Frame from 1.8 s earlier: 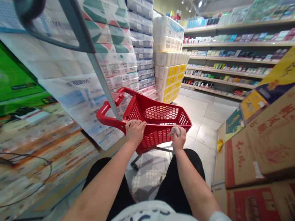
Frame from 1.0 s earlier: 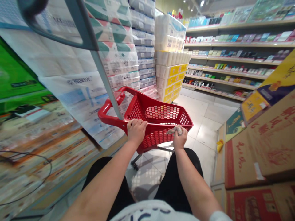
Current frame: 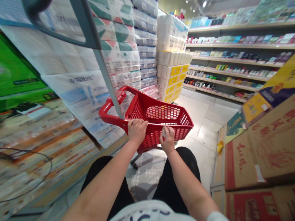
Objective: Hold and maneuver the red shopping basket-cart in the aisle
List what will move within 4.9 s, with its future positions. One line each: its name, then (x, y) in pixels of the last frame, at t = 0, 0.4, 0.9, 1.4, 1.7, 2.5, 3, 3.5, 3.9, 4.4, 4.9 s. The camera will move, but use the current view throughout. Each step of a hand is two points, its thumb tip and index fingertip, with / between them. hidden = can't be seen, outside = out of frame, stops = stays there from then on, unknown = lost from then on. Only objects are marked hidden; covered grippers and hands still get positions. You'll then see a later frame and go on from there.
small patterned wiping cloth: (164, 132) (156, 130) (165, 130) (158, 130) (153, 131) (159, 131) (160, 131) (160, 134) (155, 136) (153, 135) (151, 137)
right hand: (162, 134)/(164, 127) (157, 136)/(153, 130) (169, 132)/(168, 127) (160, 131)/(158, 127) (156, 131)/(153, 127) (161, 134)/(158, 130) (165, 134)/(159, 129) (163, 137)/(159, 133) (159, 138)/(155, 134) (156, 139)/(151, 135) (156, 139)/(151, 135)

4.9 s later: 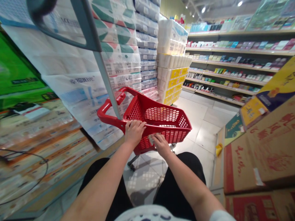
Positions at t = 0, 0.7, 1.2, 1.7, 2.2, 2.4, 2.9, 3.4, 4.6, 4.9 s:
small patterned wiping cloth: (151, 139) (149, 135) (149, 134) (158, 136) (164, 137) (166, 137) (171, 138) (173, 139) (181, 128) (156, 124)
right hand: (156, 141)/(151, 136) (152, 137)/(148, 132) (152, 137)/(148, 132) (161, 138)/(156, 134) (167, 138)/(162, 135) (169, 139)/(165, 134) (174, 139)/(170, 134) (176, 140)/(174, 135) (183, 131)/(181, 125) (158, 128)/(155, 124)

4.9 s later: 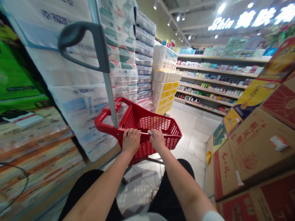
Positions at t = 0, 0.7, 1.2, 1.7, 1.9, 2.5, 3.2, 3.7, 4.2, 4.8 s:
red shopping cart: (143, 130) (141, 136) (138, 137) (137, 137) stops
small patterned wiping cloth: (150, 132) (154, 139) (150, 144) (140, 142) (142, 145) (149, 143) (146, 144) (139, 144) stops
left hand: (140, 135)/(142, 131) (139, 138)/(139, 137) (136, 139)/(135, 141) (136, 139)/(134, 141) stops
right hand: (153, 135)/(150, 132) (155, 140)/(152, 136) (152, 144)/(149, 138) (142, 144)/(137, 139) (145, 144)/(142, 138) (151, 143)/(149, 139) (149, 142)/(146, 138) (143, 143)/(140, 138) (142, 142)/(138, 137) (144, 143)/(141, 137)

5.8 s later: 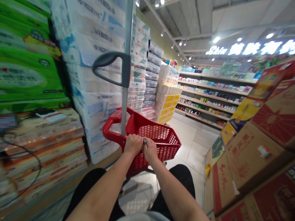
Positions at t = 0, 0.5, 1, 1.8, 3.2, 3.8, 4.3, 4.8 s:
red shopping cart: (143, 138) (144, 138) (144, 138) (143, 138) (152, 140) (160, 134) (162, 133) (159, 132)
small patterned wiping cloth: (144, 143) (144, 142) (154, 144) (147, 144) (173, 148) (172, 145) (167, 143) (156, 140)
left hand: (142, 139)/(140, 141) (142, 139)/(141, 141) (143, 138)/(140, 141) (143, 139)/(140, 141) (152, 140)/(147, 140) (158, 147)/(164, 139) (157, 140)/(160, 134) (153, 140)/(156, 135)
right hand: (148, 145)/(144, 139) (146, 145)/(143, 138) (155, 145)/(153, 141) (149, 147)/(146, 139) (174, 148)/(172, 145) (174, 146)/(172, 143) (169, 145)/(167, 139) (156, 143)/(155, 136)

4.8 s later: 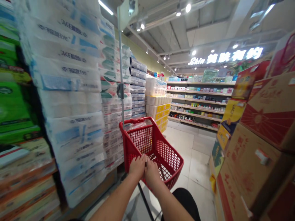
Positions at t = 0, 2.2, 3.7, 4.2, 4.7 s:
red shopping cart: (150, 152) (143, 160) (143, 159) (140, 160) (135, 166)
small patterned wiping cloth: (146, 163) (135, 205) (144, 198) (137, 203) outside
right hand: (147, 167)/(145, 158) (142, 200)/(142, 197) (151, 191)/(150, 192) (143, 196)/(142, 194) (140, 211)/(140, 208)

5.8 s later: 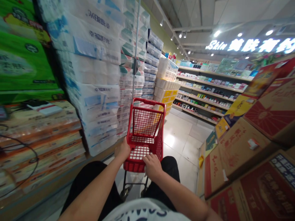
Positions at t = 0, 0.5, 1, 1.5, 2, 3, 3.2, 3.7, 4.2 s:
red shopping cart: (144, 136) (147, 134) (152, 131) stops
small patterned wiping cloth: (147, 163) (153, 166) (158, 158) (146, 155) (139, 156) (138, 156) (140, 159) (143, 157) (146, 158)
left hand: (127, 144)/(126, 137) (133, 144)/(131, 137) (141, 142)/(142, 137) (140, 145)/(140, 147) (140, 145)/(141, 146) (131, 153)/(140, 145) (130, 156)/(140, 146) stops
right hand: (146, 165)/(143, 161) (154, 166)/(151, 157) (161, 158)/(156, 149) (147, 160)/(143, 157) (138, 161)/(136, 159) (139, 161)/(136, 159) (139, 161)/(137, 160) (142, 161)/(140, 160) (147, 163)/(144, 160)

